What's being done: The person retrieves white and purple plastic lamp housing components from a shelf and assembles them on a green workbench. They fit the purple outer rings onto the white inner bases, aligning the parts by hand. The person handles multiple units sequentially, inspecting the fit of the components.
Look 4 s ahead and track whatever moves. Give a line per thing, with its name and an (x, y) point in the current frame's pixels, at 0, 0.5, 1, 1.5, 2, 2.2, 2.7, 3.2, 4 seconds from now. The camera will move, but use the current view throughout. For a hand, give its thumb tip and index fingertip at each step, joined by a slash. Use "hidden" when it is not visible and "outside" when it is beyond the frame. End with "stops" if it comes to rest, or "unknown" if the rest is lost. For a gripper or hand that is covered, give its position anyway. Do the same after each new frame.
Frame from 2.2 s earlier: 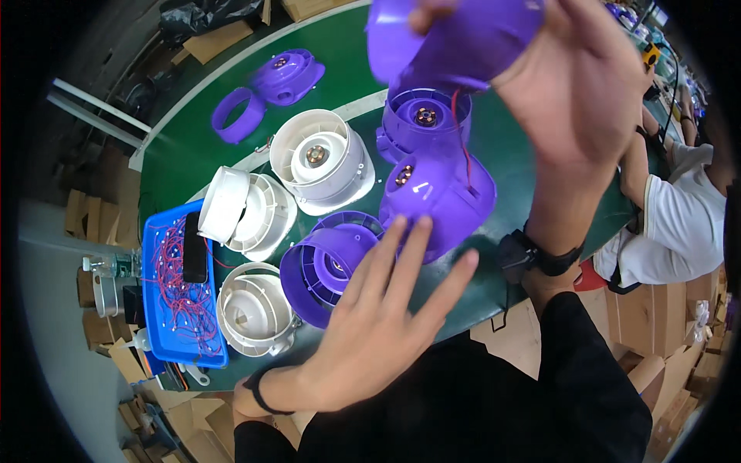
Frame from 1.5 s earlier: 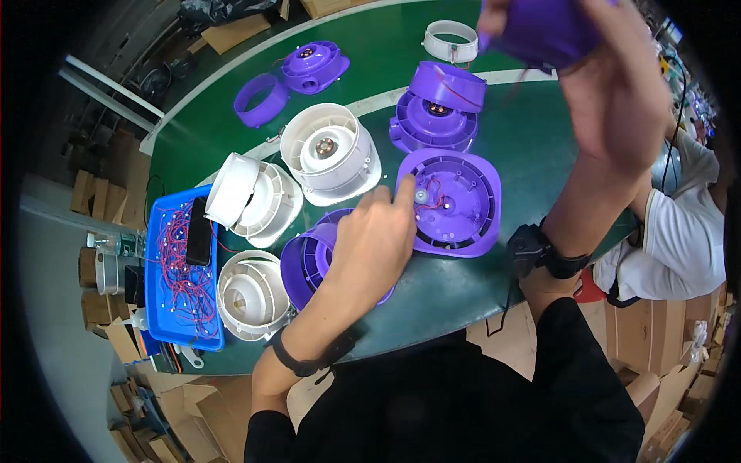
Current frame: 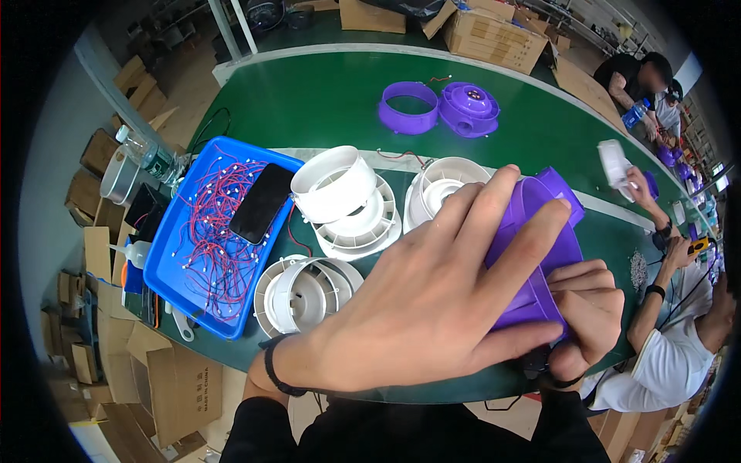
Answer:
purple plastic ring with wire: (530, 257) (518, 259) (518, 261) (514, 294) (519, 303) (515, 288) (507, 286) (480, 245) (501, 216)
left hand: (525, 326)/(546, 202) (532, 317)/(532, 199) (534, 331)/(536, 215) (504, 352)/(560, 256) (512, 374)/(553, 268) (515, 368)/(544, 275) (506, 363)/(528, 278) (471, 338)/(471, 303) (492, 307)/(467, 235)
right hand: (516, 364)/(541, 318) (497, 358)/(515, 320) (503, 346)/(523, 323) (513, 386)/(514, 350) (529, 382)/(510, 348) (528, 378)/(512, 346) (513, 378)/(503, 345) (491, 331)/(506, 313) (509, 312)/(556, 150)

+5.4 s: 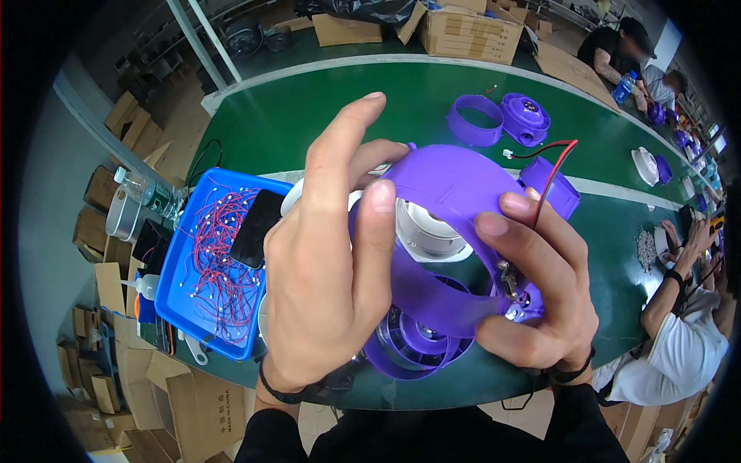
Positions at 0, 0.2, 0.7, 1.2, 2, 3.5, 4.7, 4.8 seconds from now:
purple plastic ring with wire: (446, 237) (461, 233) (509, 172) (520, 198) (527, 196) (508, 200) (496, 195) (500, 192)
left hand: (378, 176)/(369, 101) (366, 177)/(372, 118) (387, 204)/(397, 166) (486, 256)/(385, 97) (511, 349)/(412, 69) (485, 327)/(413, 99) (564, 297)/(336, 79) (510, 270)/(329, 92)
right hand: (473, 318)/(482, 323) (480, 310)/(520, 278) (506, 255)/(567, 200) (502, 274)/(584, 207) (514, 303)/(608, 230) (493, 313)/(596, 216) (494, 308)/(583, 220) (501, 307)/(587, 213)

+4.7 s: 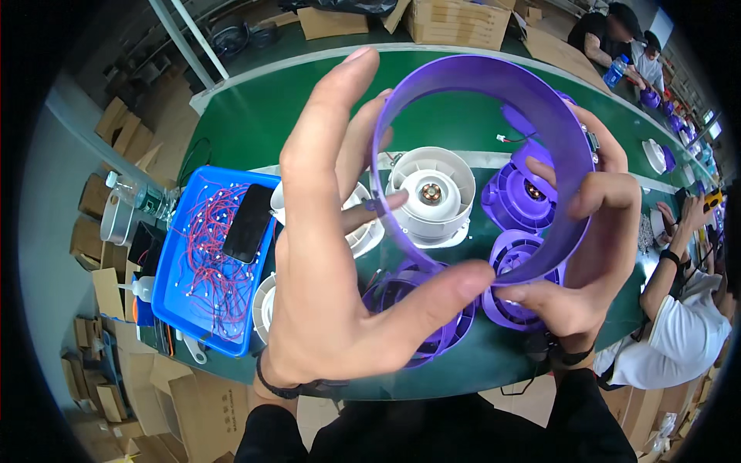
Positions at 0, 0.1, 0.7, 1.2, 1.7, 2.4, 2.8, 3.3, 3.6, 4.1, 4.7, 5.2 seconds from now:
purple plastic ring with wire: (480, 170) (484, 168) (484, 180) (511, 220) (481, 345) (452, 287) (376, 86) (348, 111) (356, 114) stops
purple motor housing base: (521, 275) (521, 275) (521, 275) (521, 275) (521, 275) (521, 275) (521, 275) (523, 282) (512, 267) (538, 260) (461, 80) (428, 96)
left hand: (556, 271)/(311, 63) (495, 242)/(307, 77) (412, 205)/(371, 154) (410, 213)/(369, 157) (425, 286)/(406, 216) (351, 368)/(392, 338) (332, 115)/(337, 92) (325, 111)/(335, 92) (336, 192)/(358, 161) (296, 287)/(322, 236) (232, 272)/(263, 219) (238, 265)/(268, 200)
right hand: (486, 289)/(574, 195) (493, 288)/(577, 188) (507, 295)/(575, 183) (535, 334)/(609, 216) (567, 373)/(573, 319) (510, 351)/(547, 260) (580, 258)/(599, 227) (518, 330)/(536, 266) (514, 316)/(517, 241) (536, 306)/(562, 240) (445, 84)/(475, 64) (422, 89)/(431, 86)

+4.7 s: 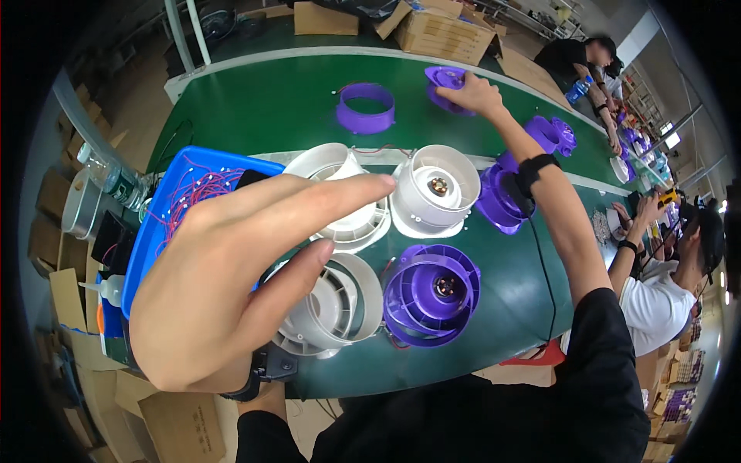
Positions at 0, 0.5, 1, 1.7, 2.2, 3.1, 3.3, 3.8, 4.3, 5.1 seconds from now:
purple motor housing base: (450, 90) (574, 144) stops
purple plastic ring with wire: (427, 302) (427, 302) (427, 302) (489, 288) (507, 253) (487, 214) (468, 182) (494, 159) (514, 166) (527, 169)
left hand: (305, 248)/(371, 181) (318, 238)/(359, 166) (396, 260)/(434, 217) (430, 281)/(460, 241) (415, 270)/(444, 231) (458, 256)/(454, 134) (436, 231)/(451, 140) (533, 211)/(431, 57) (554, 247)/(400, 42) (548, 259)/(412, 34)
right hand: (438, 92)/(463, 77) (437, 94)/(440, 93) (448, 267)/(430, 233) (503, 242)/(479, 236) (515, 201)/(492, 187) (521, 178)/(504, 160) (503, 214)/(514, 134) (472, 189)/(495, 134) (499, 261)/(573, 105) (558, 266)/(546, 103)

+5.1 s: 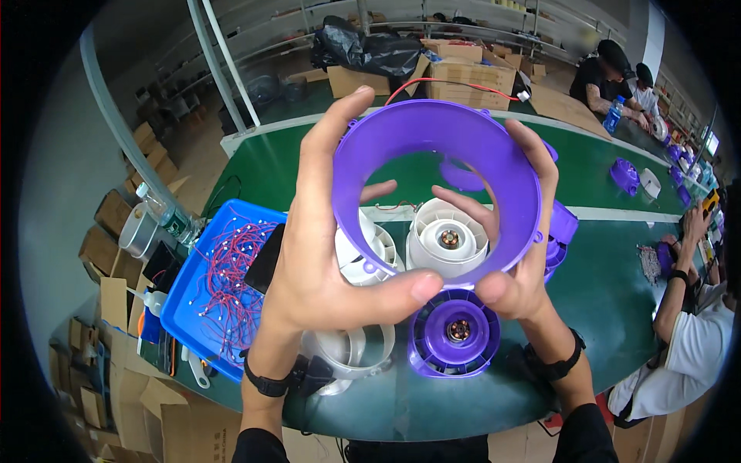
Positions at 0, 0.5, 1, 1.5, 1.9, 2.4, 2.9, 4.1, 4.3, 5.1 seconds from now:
purple plastic ring with wire: (437, 192) (461, 192) (479, 187) (465, 187) (419, 178) (390, 185) (404, 171) (501, 207) (499, 197) (488, 229)
left hand: (457, 289)/(341, 95) (476, 271)/(349, 101) (462, 268)/(323, 91) (382, 218)/(313, 88) (411, 212)/(297, 94) (442, 243)/(290, 79) (368, 214)/(285, 70) (454, 320)/(331, 106) (446, 314)/(371, 115) (422, 249)/(396, 155)
right hand: (487, 299)/(513, 120) (459, 294)/(518, 131) (527, 243)/(509, 131) (481, 262)/(503, 129) (408, 254)/(463, 138) (416, 247)/(486, 130) (424, 250)/(524, 113) (541, 241)/(546, 116) (575, 186)/(544, 106) (561, 159)/(488, 121)

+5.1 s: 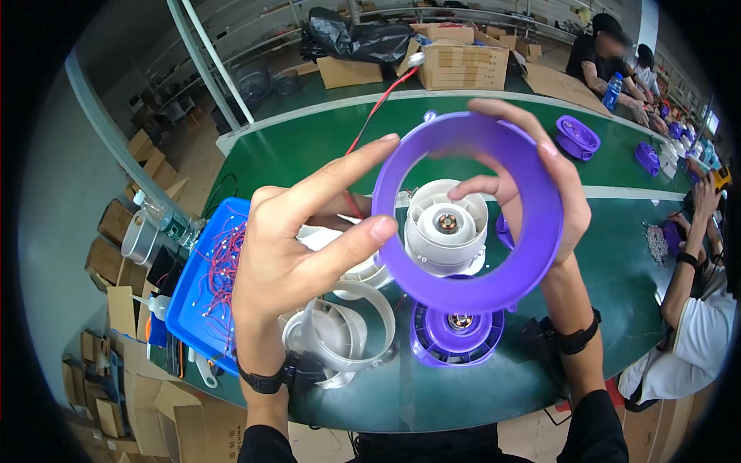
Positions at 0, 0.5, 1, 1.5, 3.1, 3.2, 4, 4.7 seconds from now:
purple plastic ring with wire: (468, 212) (458, 261) (464, 268) (431, 301) (373, 140) (363, 143) (361, 175) (361, 175)
left hand: (406, 237)/(378, 140) (381, 385)/(395, 153) (389, 370)/(396, 181) (395, 215)/(422, 199) (275, 195)/(281, 137) (276, 195)/(281, 137) (294, 184)/(298, 133) (290, 185)/(302, 138)
right hand: (554, 133)/(475, 98) (511, 147)/(414, 151) (515, 154)/(424, 160) (524, 171)/(442, 165) (393, 152)/(390, 120) (387, 155)/(381, 123) (468, 360)/(438, 308) (471, 350)/(438, 294)

